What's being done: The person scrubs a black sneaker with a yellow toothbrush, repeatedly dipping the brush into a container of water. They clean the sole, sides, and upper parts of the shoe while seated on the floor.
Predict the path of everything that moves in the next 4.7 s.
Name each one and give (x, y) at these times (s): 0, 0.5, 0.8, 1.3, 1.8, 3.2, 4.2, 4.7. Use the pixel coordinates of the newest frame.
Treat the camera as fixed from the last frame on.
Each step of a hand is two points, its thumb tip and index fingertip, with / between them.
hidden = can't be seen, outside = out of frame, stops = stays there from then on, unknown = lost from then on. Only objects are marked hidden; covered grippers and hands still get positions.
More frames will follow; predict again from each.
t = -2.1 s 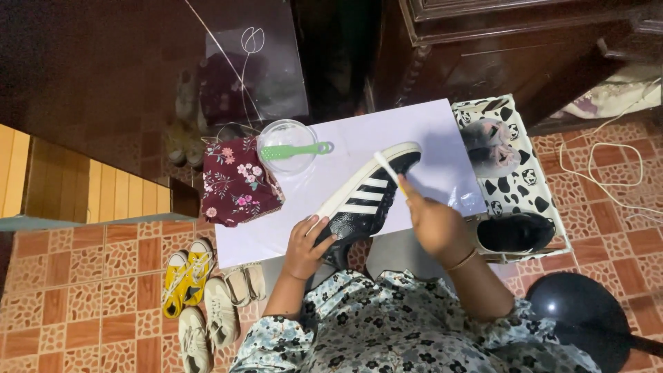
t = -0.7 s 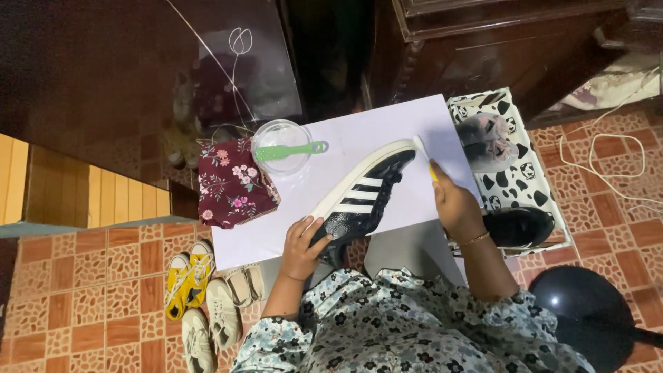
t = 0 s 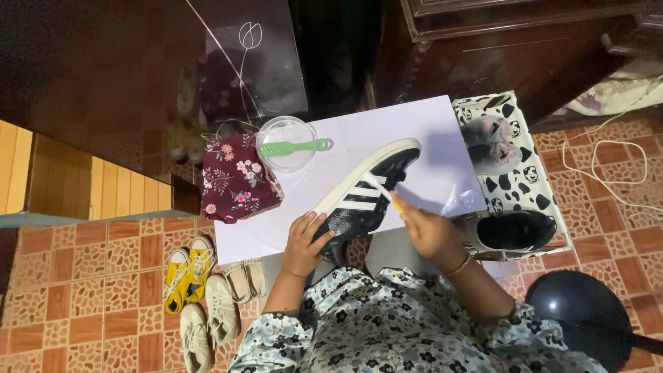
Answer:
black sneaker with white stripes: (364, 197) (361, 202) (358, 200) (359, 195) (359, 196) (349, 184) stops
yellow and white toothbrush: (393, 201) (348, 152) (320, 135) (367, 196) (374, 231) (419, 169) (420, 178) (417, 177)
left hand: (327, 235)/(335, 232) (327, 234)/(337, 230) (325, 232)/(335, 228) (325, 232)/(332, 225) (326, 233)/(318, 234) (329, 230)/(296, 206) (333, 227)/(302, 196) (332, 227)/(301, 198)
right hand: (405, 221)/(395, 200) (363, 170)/(353, 150) (336, 140)/(331, 133) (387, 215)/(375, 195) (391, 249)/(375, 232) (424, 184)/(420, 165) (424, 192)/(423, 174) (421, 194)/(419, 174)

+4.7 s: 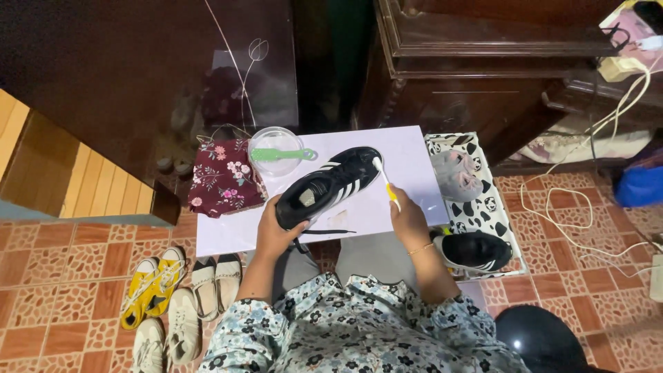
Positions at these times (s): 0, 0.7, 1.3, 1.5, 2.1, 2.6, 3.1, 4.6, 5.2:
yellow and white toothbrush: (388, 188) (384, 184) (388, 176) (377, 179) (385, 167) (363, 162) (347, 164) (393, 177) (395, 178)
right hand: (391, 203)/(390, 185) (389, 196)/(386, 182) (393, 190)/(390, 175) (381, 192)/(378, 178) (389, 180)/(386, 168) (372, 177)/(366, 165) (361, 180)/(354, 173) (394, 189)/(395, 170) (396, 189)/(397, 170)

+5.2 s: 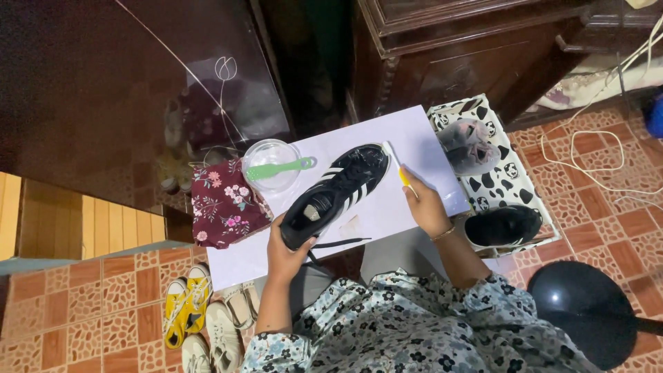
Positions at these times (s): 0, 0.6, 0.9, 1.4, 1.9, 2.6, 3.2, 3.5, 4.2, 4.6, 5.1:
yellow and white toothbrush: (402, 173) (404, 196) (388, 220) (370, 173) (305, 149) (381, 212) (375, 217) (367, 225) (369, 211) (378, 204) (358, 222)
left hand: (315, 239)/(287, 213) (311, 236)/(283, 212) (291, 232)/(273, 216) (298, 232)/(275, 214) (297, 231)/(276, 213) (287, 222)/(274, 212) (284, 220)/(273, 212) (283, 218)/(273, 210) (286, 221)/(275, 213) stops
right hand: (406, 185)/(403, 164) (410, 212)/(404, 190) (401, 238)/(391, 219) (385, 189)/(382, 176) (319, 155)/(318, 149) (393, 228)/(388, 217) (386, 229)/(378, 218) (378, 235)/(370, 226) (374, 223)/(363, 215) (382, 211)/(380, 213) (364, 226)/(354, 226)

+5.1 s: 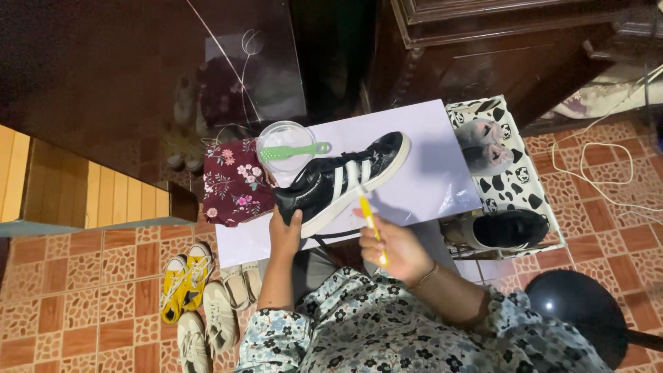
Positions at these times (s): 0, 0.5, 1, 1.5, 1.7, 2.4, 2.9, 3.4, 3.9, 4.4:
yellow and white toothbrush: (368, 213) (337, 225) (333, 224) (346, 227) (378, 204) (366, 223) (380, 213) (362, 227) (363, 223) (371, 219)
right hand: (373, 218)/(363, 217) (348, 232)/(343, 235) (342, 229)/(337, 232) (358, 231)/(352, 236) (385, 206)/(376, 210) (374, 225)/(370, 231) (388, 214)/(383, 220) (369, 228)/(363, 235) (369, 223)/(363, 233) (378, 221)/(368, 229)

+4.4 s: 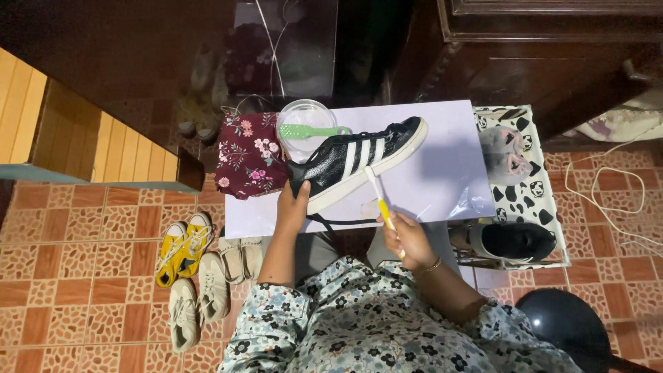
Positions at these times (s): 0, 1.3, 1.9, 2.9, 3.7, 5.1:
yellow and white toothbrush: (384, 210) (343, 226) (354, 219) (362, 200) (348, 218) (390, 201)
right hand: (392, 213)/(380, 220) (353, 229)/(343, 240) (363, 223)/(353, 234) (373, 206)/(374, 205) (360, 219)/(357, 220) (399, 204)/(394, 216)

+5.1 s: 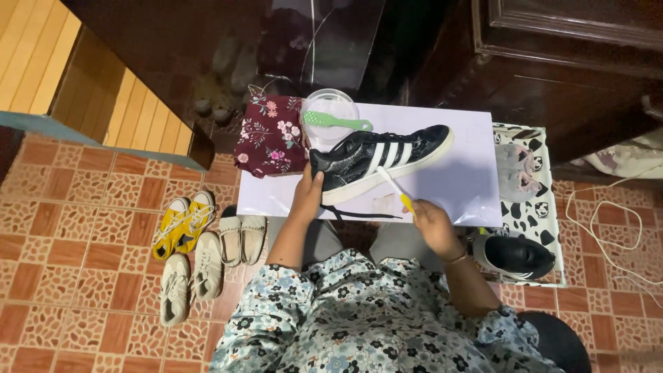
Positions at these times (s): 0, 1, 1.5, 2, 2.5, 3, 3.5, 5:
black sneaker with white stripes: (379, 162) (384, 183) (384, 182) (382, 169) stops
yellow and white toothbrush: (405, 199) (378, 113) (386, 116) (415, 182) (394, 203) (380, 218) (405, 201) (376, 213)
left hand: (320, 170)/(311, 161) (350, 206)/(339, 169) (353, 211)/(339, 170) (346, 199)/(359, 193) (343, 209)/(356, 201) (341, 198)/(350, 188) (339, 198)/(346, 183) (335, 205)/(333, 182)
right hand: (414, 203)/(407, 214) (392, 127)/(388, 114) (395, 127)/(389, 122) (421, 202)/(418, 209) (403, 220)/(397, 204) (395, 236)/(386, 221) (412, 219)/(407, 203) (395, 230)/(380, 213)

